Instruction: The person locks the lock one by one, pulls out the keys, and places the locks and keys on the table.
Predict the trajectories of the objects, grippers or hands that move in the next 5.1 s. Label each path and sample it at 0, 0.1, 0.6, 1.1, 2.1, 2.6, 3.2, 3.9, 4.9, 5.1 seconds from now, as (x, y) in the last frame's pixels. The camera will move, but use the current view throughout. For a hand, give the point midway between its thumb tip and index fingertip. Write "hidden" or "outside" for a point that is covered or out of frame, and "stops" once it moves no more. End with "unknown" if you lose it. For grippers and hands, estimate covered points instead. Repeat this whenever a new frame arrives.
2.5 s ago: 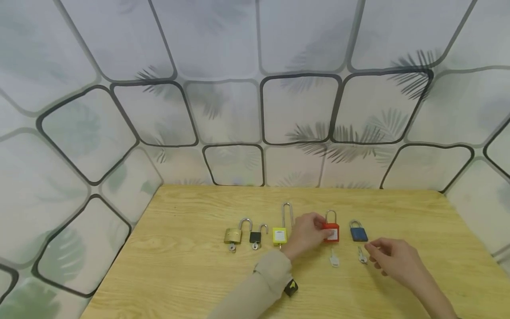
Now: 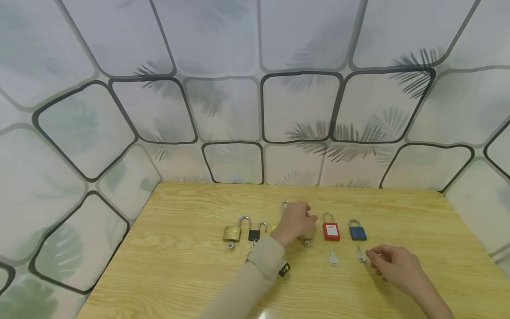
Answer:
small brass padlock: (307, 236) (307, 236) (307, 232) (307, 233) (313, 241) (310, 245) (309, 249) (312, 254) (316, 258) (316, 258)
small round-headed silver key: (307, 243) (307, 243) hidden hidden (310, 251) (307, 255) (306, 260) (310, 265) (314, 271) (314, 271)
left hand: (313, 214) (308, 215) (305, 241) (306, 242) (312, 245) (310, 247) (306, 252) (310, 257) (314, 263) (314, 264)
right hand: (365, 253) (366, 253) (364, 254) (363, 255) (361, 254) (344, 249) (325, 240) (322, 236) (314, 242) (313, 242)

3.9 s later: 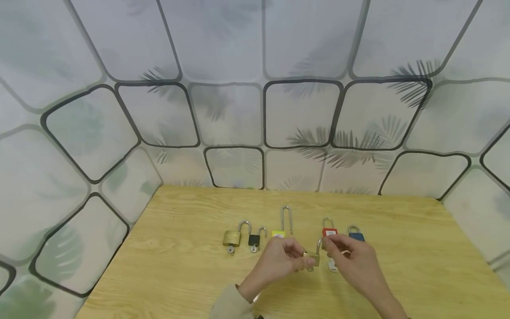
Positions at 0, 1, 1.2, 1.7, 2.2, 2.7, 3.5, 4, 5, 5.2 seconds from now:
small brass padlock: (312, 258) (316, 262) (316, 261) (313, 257) (313, 258) (313, 260) (308, 258) (302, 247) stops
small round-headed silver key: (310, 269) (315, 275) (314, 275) (313, 271) (313, 270) (313, 273) (310, 270) (303, 256) stops
left hand: (310, 261) (314, 267) (314, 268) (314, 261) (313, 259) (313, 262) (311, 260) (301, 247) stops
right hand: (322, 240) (314, 246) (314, 246) (314, 245) (310, 250) (313, 255) (308, 253) (313, 252) (302, 261) (302, 261)

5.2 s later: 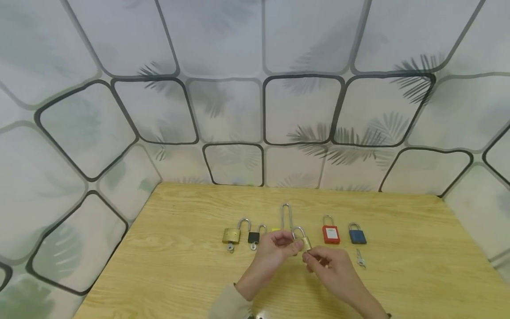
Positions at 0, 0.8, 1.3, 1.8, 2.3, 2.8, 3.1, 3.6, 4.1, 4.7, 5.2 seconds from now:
small brass padlock: (304, 243) (304, 242) (304, 241) (303, 239) (274, 221) (279, 226) (280, 227) (283, 229) (306, 230) (311, 232) (311, 232)
left hand: (301, 241) (301, 239) (301, 236) (299, 231) (271, 213) (276, 218) (277, 220) (281, 223) (304, 223) (314, 226) (313, 224)
right hand: (303, 259) (304, 260) (306, 259) (307, 258) (313, 260) (315, 259) (313, 260) (314, 260) (338, 246) (346, 250) (343, 252)

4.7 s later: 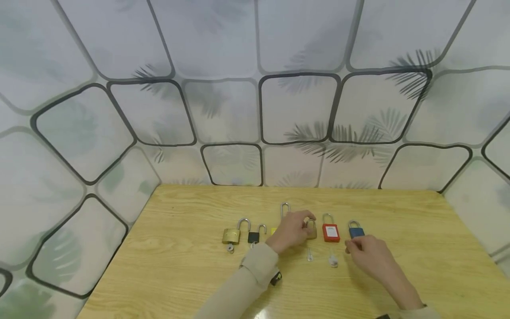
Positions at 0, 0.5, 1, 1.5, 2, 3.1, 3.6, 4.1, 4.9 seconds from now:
yellow long-shackle padlock: (274, 231) (274, 231) (274, 231) (274, 231) hidden (277, 237) (274, 244) (271, 246) (271, 240)
silver key: hidden hidden hidden hidden hidden (280, 253) (274, 258) (270, 260) (266, 257)
left hand: (313, 225) (312, 223) (311, 225) (311, 225) (299, 215) (278, 239) (276, 240) (273, 243) (271, 242)

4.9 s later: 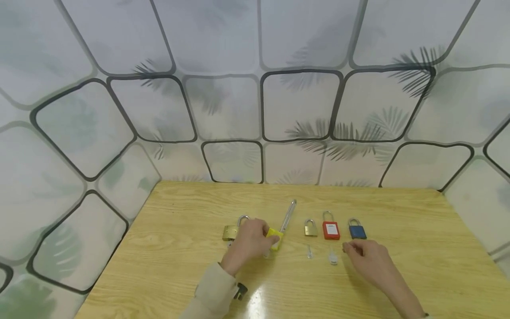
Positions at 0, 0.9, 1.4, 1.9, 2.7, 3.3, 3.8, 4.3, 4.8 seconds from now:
yellow long-shackle padlock: (274, 238) (305, 270) (311, 273) (316, 266) (316, 264) (315, 260) (313, 257) (297, 238) (295, 236)
silver key: (267, 254) (299, 287) (304, 289) (310, 283) (311, 281) hidden hidden (302, 254) (301, 251)
left hand: (271, 239) (305, 268) (310, 271) (316, 265) (317, 262) (317, 258) (313, 256) (297, 234) (293, 232)
right hand: (342, 247) (334, 231) (334, 224) (326, 219) (324, 219) (320, 222) (317, 223) (313, 243) (304, 248)

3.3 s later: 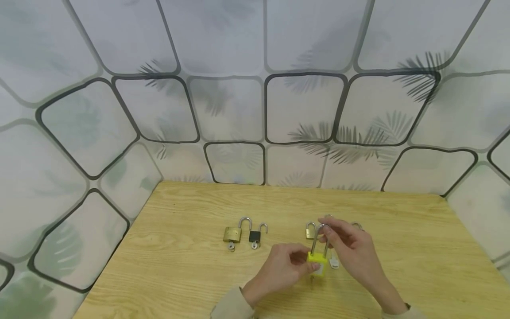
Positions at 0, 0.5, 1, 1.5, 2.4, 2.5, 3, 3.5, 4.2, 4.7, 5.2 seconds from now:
yellow long-shackle padlock: (316, 263) (314, 260) (298, 240) (296, 238) (299, 240) (299, 240) (299, 239) (301, 238) (297, 237) (297, 236) (288, 225)
silver key: hidden hidden (304, 257) (302, 254) (305, 255) (306, 254) (307, 253) (307, 251) (304, 250) (303, 249) (301, 246)
left hand: (318, 261) (314, 259) (299, 237) (294, 234) (298, 236) (298, 236) (297, 234) (298, 233) (296, 232) (294, 231) (284, 221)
right hand: (322, 225) (319, 226) (315, 246) (306, 251) (293, 260) (296, 259) (299, 260) stops

